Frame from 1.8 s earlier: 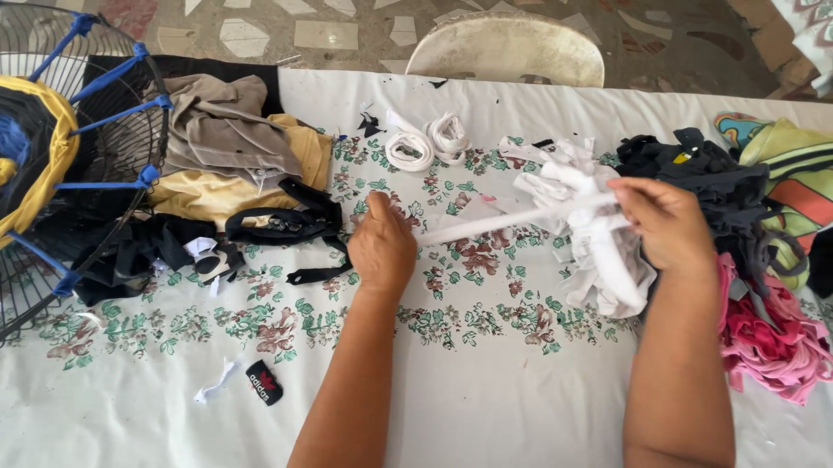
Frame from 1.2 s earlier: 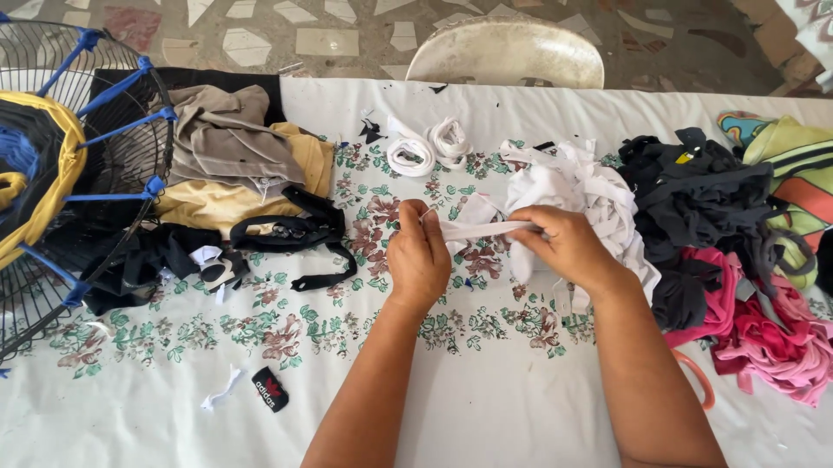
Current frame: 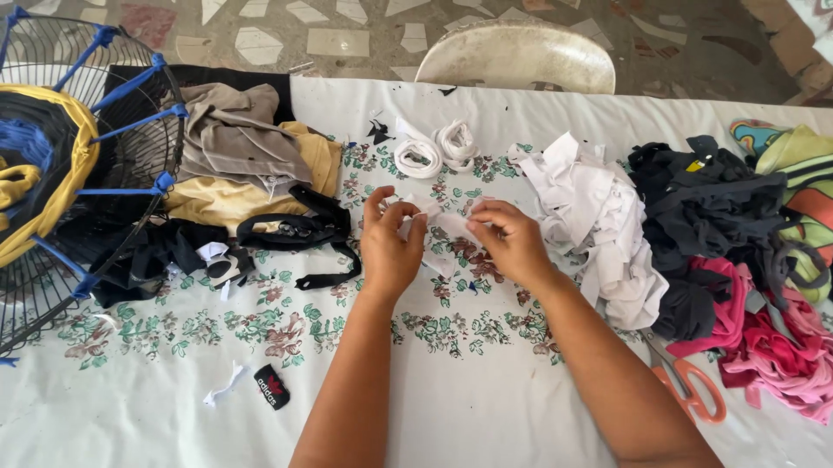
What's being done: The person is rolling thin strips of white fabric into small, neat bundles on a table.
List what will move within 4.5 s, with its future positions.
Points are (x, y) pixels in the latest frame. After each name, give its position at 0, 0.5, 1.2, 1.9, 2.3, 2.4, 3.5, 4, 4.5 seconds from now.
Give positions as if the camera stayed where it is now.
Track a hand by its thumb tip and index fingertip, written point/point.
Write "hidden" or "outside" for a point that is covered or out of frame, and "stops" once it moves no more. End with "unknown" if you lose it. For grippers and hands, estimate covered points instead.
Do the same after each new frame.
long white fabric strip: (445, 225) (462, 219) (461, 224) (461, 231) (467, 234) (468, 233) (475, 232) (465, 228) (473, 232)
left hand: (421, 216)/(412, 213) (447, 223)/(444, 223) (458, 229)/(454, 227) (453, 228)/(450, 225) (460, 233)/(454, 232) (463, 233)/(457, 233) (454, 226)/(459, 227) (459, 227)/(464, 226) (467, 236)/(468, 227)
right hand: (469, 230)/(469, 222) (483, 219)/(476, 211) (470, 231)/(477, 211) (470, 226)/(467, 218) (475, 222)/(471, 224) (479, 221)/(475, 222) (485, 220)/(479, 222) (470, 234)/(470, 232) (481, 229)/(482, 223)

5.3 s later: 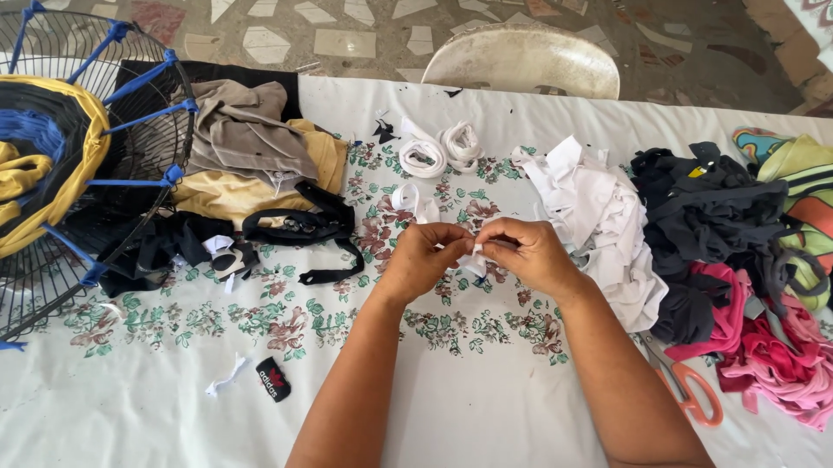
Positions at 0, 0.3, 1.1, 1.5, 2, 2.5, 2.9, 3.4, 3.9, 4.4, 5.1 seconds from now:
long white fabric strip: (471, 255) (473, 255) (475, 239) (473, 243) (475, 251) (472, 250) (474, 246) (475, 246) (473, 245) (455, 232) (480, 242)
left hand: (467, 244)/(472, 245) (471, 241)/(472, 245) (465, 228)/(471, 228) (467, 229)/(469, 229) (471, 230)/(471, 222) (467, 223)/(467, 217) (471, 228)/(476, 228) (470, 228)/(480, 226) (469, 229)/(478, 231) (385, 202)/(396, 199) (439, 217)/(437, 218)
right hand: (480, 248)/(479, 242) (482, 254)/(479, 249) (484, 246)/(487, 239) (481, 249)/(484, 242) (484, 242)/(475, 230) (478, 233)/(475, 229) (484, 227)/(483, 226) (486, 227)/(480, 226) (487, 225)/(483, 227) (473, 256)/(469, 226) (545, 197)/(540, 200)

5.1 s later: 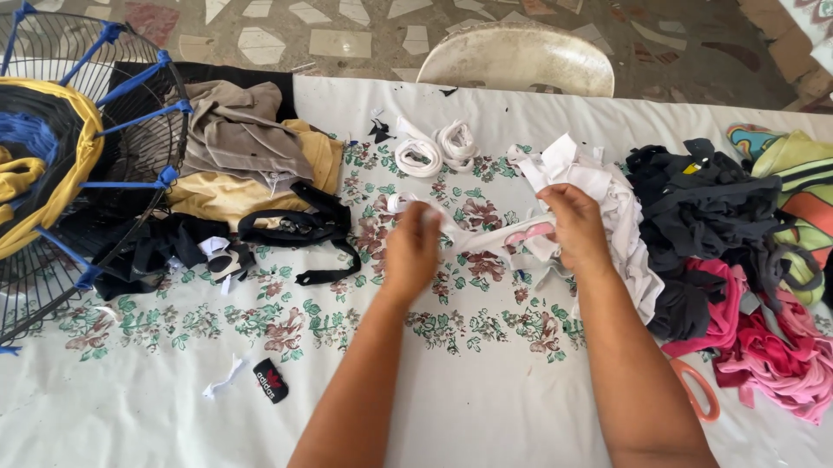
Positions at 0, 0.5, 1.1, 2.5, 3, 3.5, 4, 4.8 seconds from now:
long white fabric strip: (479, 239) (479, 226) (482, 235) (458, 230) (470, 231) (493, 243) (497, 251) (490, 251)
left hand: (437, 214)/(436, 215) (420, 215)/(417, 214) (460, 219)/(454, 224) (378, 199)/(370, 204) (388, 201)/(381, 205) (470, 215)/(471, 219) (482, 225)/(489, 225) (480, 229)/(484, 219)
right hand: (543, 193)/(538, 197) (529, 230)/(524, 217) (502, 229)/(491, 219) (517, 229)/(511, 212) (540, 209)/(533, 216) (563, 208)/(539, 208) (505, 226)/(506, 221) (493, 230)/(495, 225)

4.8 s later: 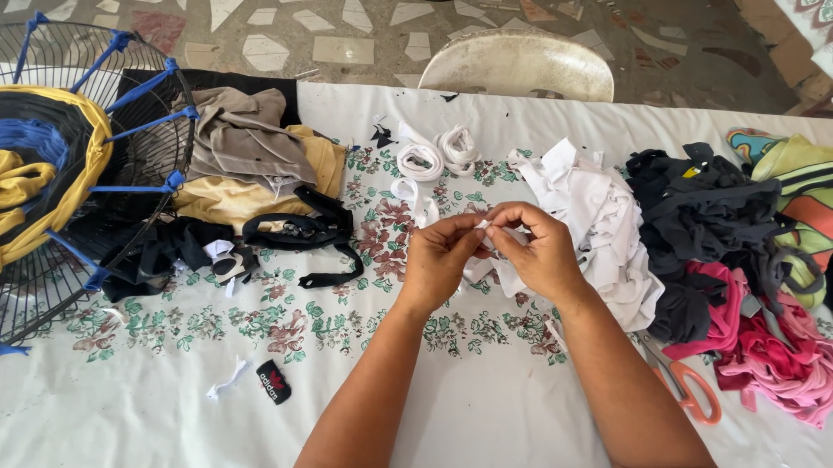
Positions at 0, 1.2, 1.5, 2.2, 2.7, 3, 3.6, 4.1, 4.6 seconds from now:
long white fabric strip: (491, 254) (478, 252) (469, 218) (485, 212) (496, 245) (497, 246) (494, 251) (480, 242) (480, 238)
left hand: (480, 231)/(484, 221) (460, 219)/(462, 221) (335, 209)/(347, 208) (398, 202)/(404, 199) (496, 249)/(497, 216) (486, 238)/(488, 239) (492, 242)/(495, 242) (483, 228)/(482, 227) (467, 219)/(471, 220)
right hand: (493, 232)/(496, 228) (491, 239)/(492, 235) (551, 221)/(550, 216) (543, 223)/(542, 220) (514, 244)/(512, 236) (522, 239)/(519, 231) (508, 249)/(508, 239) (490, 245)/(492, 235) (496, 231)/(499, 222)

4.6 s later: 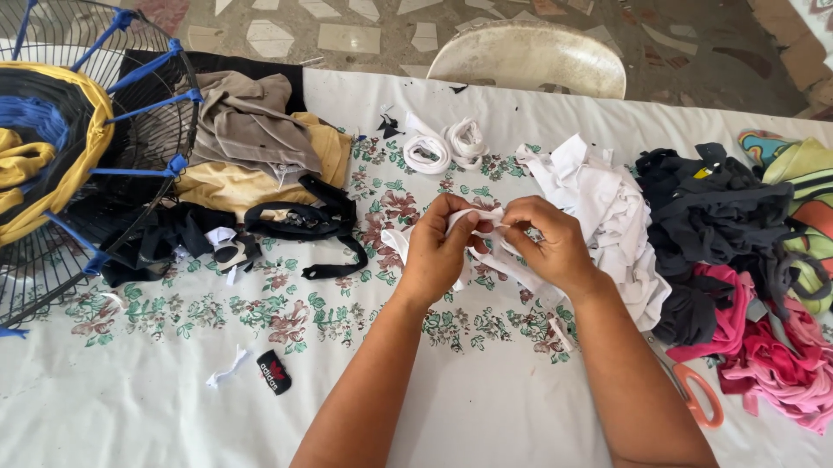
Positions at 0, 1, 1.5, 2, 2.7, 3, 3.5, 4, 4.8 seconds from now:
long white fabric strip: (488, 235) (490, 244) (480, 232) (470, 229) (486, 249) (489, 249) (483, 244) (483, 241) (487, 247)
left hand: (476, 215)/(479, 216) (482, 230)/(485, 218) (454, 207)/(457, 207) (390, 187)/(386, 185) (478, 230)/(474, 223) (487, 233)/(484, 232) (477, 223)/(475, 218) (476, 224)/(479, 219) (479, 231)/(479, 221)
right hand: (504, 229)/(508, 220) (504, 221)/(499, 223) (505, 216)/(499, 221) (521, 215)/(513, 221) (495, 226)/(497, 222) (510, 214)/(494, 219) (512, 210)/(506, 223) (499, 224)/(497, 227) (500, 228)/(494, 233)

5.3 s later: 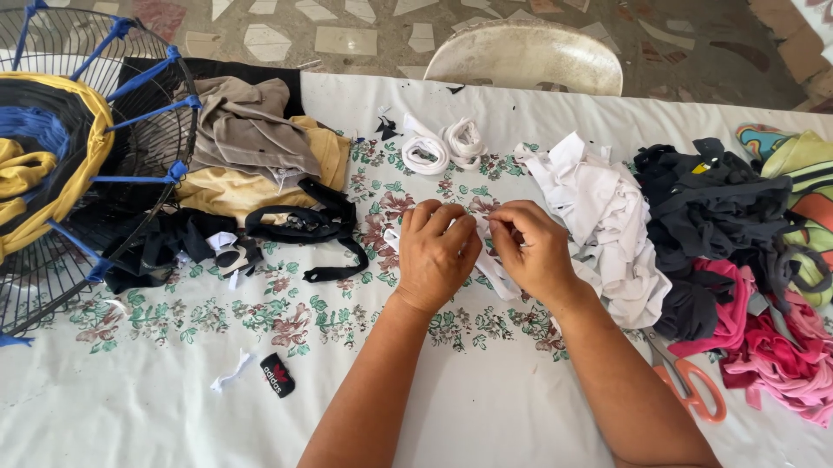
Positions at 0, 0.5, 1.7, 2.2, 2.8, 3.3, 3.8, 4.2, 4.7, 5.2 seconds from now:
left hand: (472, 231)/(472, 221) (479, 236)/(479, 224) (461, 230)/(457, 230) (482, 242)/(473, 243) (475, 237)/(468, 228) (471, 245)/(465, 248) (498, 258)/(482, 199) (445, 218)/(444, 231) (516, 263)/(504, 271) (511, 266)/(503, 272)
right hand: (493, 223)/(496, 216) (499, 224)/(501, 219) (539, 191)/(542, 189) (504, 213)/(503, 212) (518, 202)/(535, 229) (525, 197)/(539, 226) (501, 214)/(516, 239) (505, 235)/(513, 248) (571, 147)/(564, 173) (579, 140)/(559, 155)

